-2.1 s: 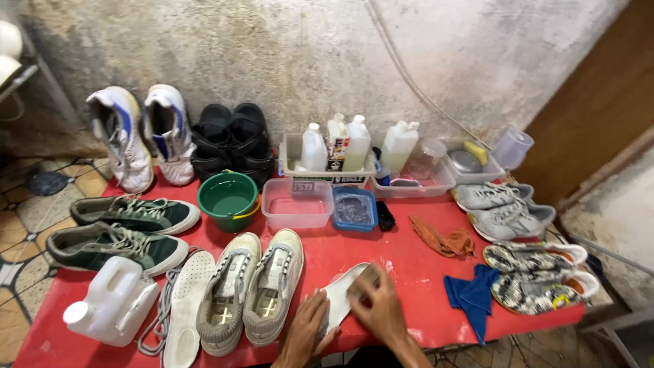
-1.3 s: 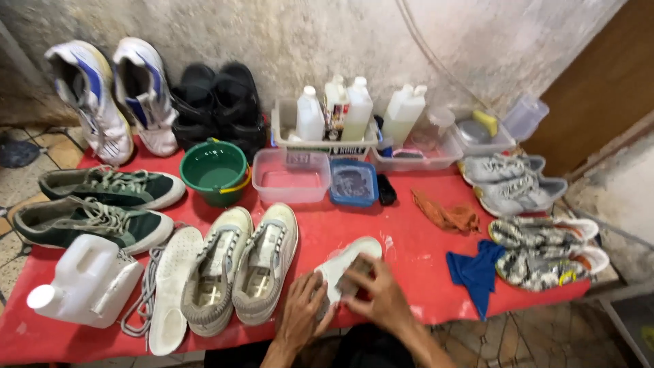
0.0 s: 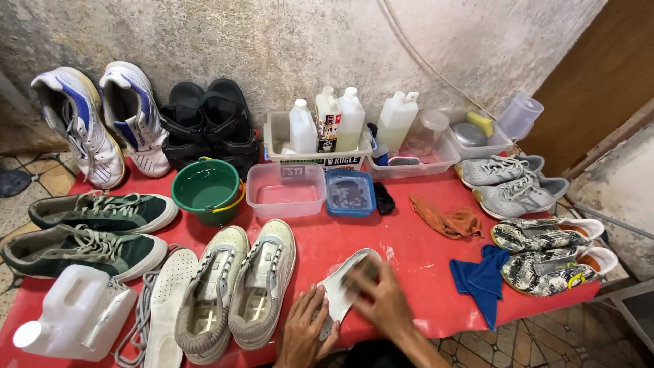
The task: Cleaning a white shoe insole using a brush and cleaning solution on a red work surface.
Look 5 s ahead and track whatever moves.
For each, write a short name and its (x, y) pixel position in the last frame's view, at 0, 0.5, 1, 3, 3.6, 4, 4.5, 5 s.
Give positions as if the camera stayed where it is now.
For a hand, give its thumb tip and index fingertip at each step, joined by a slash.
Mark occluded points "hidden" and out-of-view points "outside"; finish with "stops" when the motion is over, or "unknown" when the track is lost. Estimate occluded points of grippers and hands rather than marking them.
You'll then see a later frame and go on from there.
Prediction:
brown wooden scrub brush: (362, 275) (358, 268) (364, 263) (360, 290) (369, 272) (368, 268) (370, 262) (369, 260)
left hand: (336, 323)/(329, 301) (335, 323)/(329, 301) (336, 323)/(330, 302) (328, 312)/(330, 304) (334, 320)/(328, 302) stops
right hand: (350, 293)/(354, 268) (342, 283)/(350, 258) (347, 279)/(354, 254) (349, 313)/(349, 288) (351, 289)/(359, 264) (347, 287)/(353, 265) (351, 277)/(358, 256) (351, 278)/(358, 255)

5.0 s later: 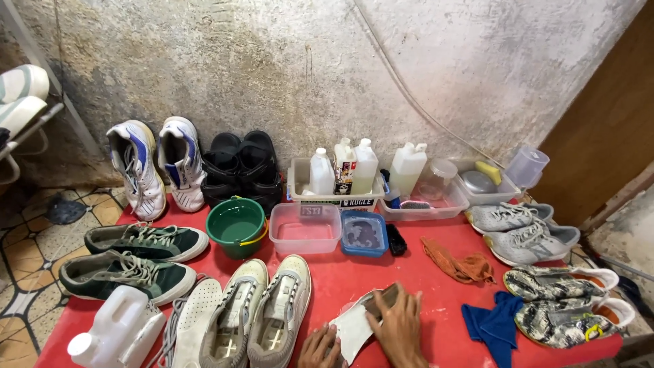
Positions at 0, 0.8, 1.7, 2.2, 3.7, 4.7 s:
brown wooden scrub brush: (382, 301) (366, 314) (384, 304) (386, 308) (394, 316) (381, 312)
left hand: (344, 356)/(341, 341) (343, 355)/(341, 340) (335, 343)/(339, 341) (338, 345)/(341, 339) (345, 360)/(342, 341) (346, 361)/(342, 342)
right hand: (364, 318)/(371, 295) (351, 325)/(358, 299) (366, 321)/(371, 301) (369, 330)/(375, 309) (374, 335)/(382, 305) (364, 328)/(371, 302)

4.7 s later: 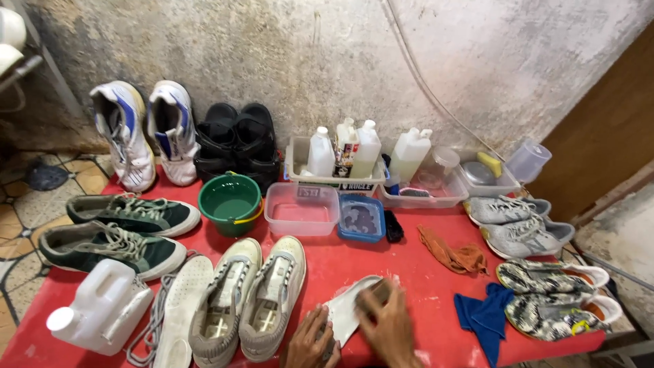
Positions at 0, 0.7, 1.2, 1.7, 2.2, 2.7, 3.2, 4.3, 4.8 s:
brown wooden scrub brush: (373, 296) (381, 295) (383, 298) (381, 304) (385, 301) (382, 293) (377, 288) (350, 302) (345, 303)
right hand: (356, 311)/(364, 286) (360, 311)/(369, 289) (363, 318)/(369, 293) (360, 326)/(366, 300) (361, 317)/(380, 292) (358, 310)/(365, 292) (356, 301)/(366, 279) (341, 313)/(348, 291) (337, 313)/(341, 292)

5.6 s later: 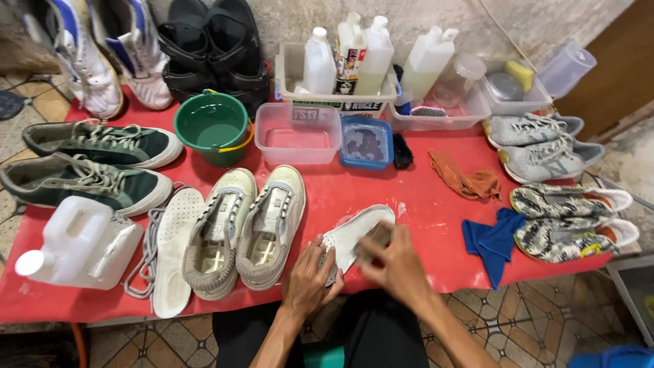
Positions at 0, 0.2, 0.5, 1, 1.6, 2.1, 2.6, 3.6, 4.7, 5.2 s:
brown wooden scrub brush: (374, 242) (373, 251) (376, 246) (368, 247) (390, 225) (388, 220) (380, 216) (364, 222) (347, 239) (347, 253)
left hand: (337, 272)/(334, 249) (338, 272)/(334, 250) (337, 272)/(334, 251) (335, 271)/(332, 251) (335, 271)/(330, 254) (334, 270)/(329, 253) (335, 271)/(329, 253) (335, 270)/(330, 254) (335, 271)/(323, 263) (328, 273)/(325, 263)
right hand: (360, 263)/(361, 237) (363, 265)/(364, 241) (364, 264)/(367, 237) (356, 262)/(361, 237) (364, 239)/(373, 224) (366, 234)/(377, 216) (358, 229)/(369, 211) (341, 236)/(351, 214) (342, 248)/(345, 233) (339, 271)/(339, 240)

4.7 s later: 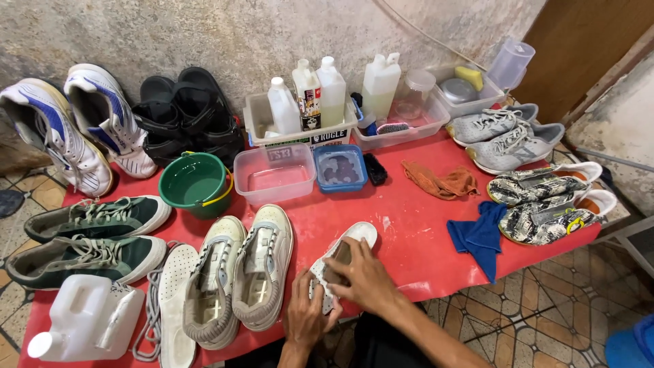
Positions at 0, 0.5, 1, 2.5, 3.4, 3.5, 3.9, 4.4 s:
brown wooden scrub brush: (338, 263) (341, 276) (340, 282) (373, 256) (363, 260) (368, 254) (365, 250) (362, 246)
right hand: (336, 273)/(336, 257) (336, 296)/(331, 266) (337, 301)/(327, 275) (358, 273)/(356, 247) (351, 272)/(357, 239) (353, 274)/(358, 241) (351, 266)/(360, 234) (346, 261)/(355, 228)

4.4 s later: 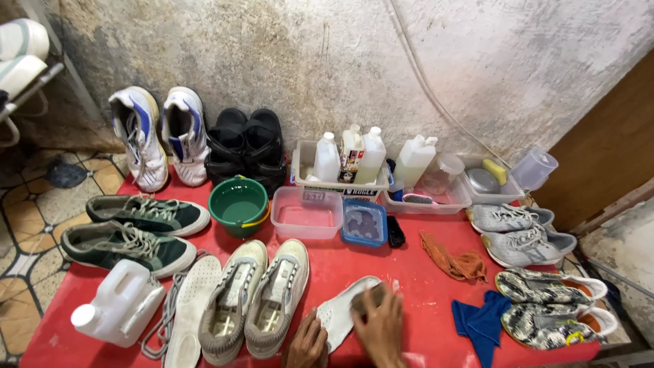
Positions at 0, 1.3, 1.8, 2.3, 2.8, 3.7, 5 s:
brown wooden scrub brush: (368, 301) (358, 307) (353, 302) (348, 304) (345, 304) (351, 298) (357, 310)
right hand: (350, 311)/(366, 282) (350, 317)/(361, 285) (345, 314)/(357, 282) (340, 316)/(349, 283) (339, 313)/(346, 282) (331, 312)/(346, 283) (341, 331)/(347, 296)

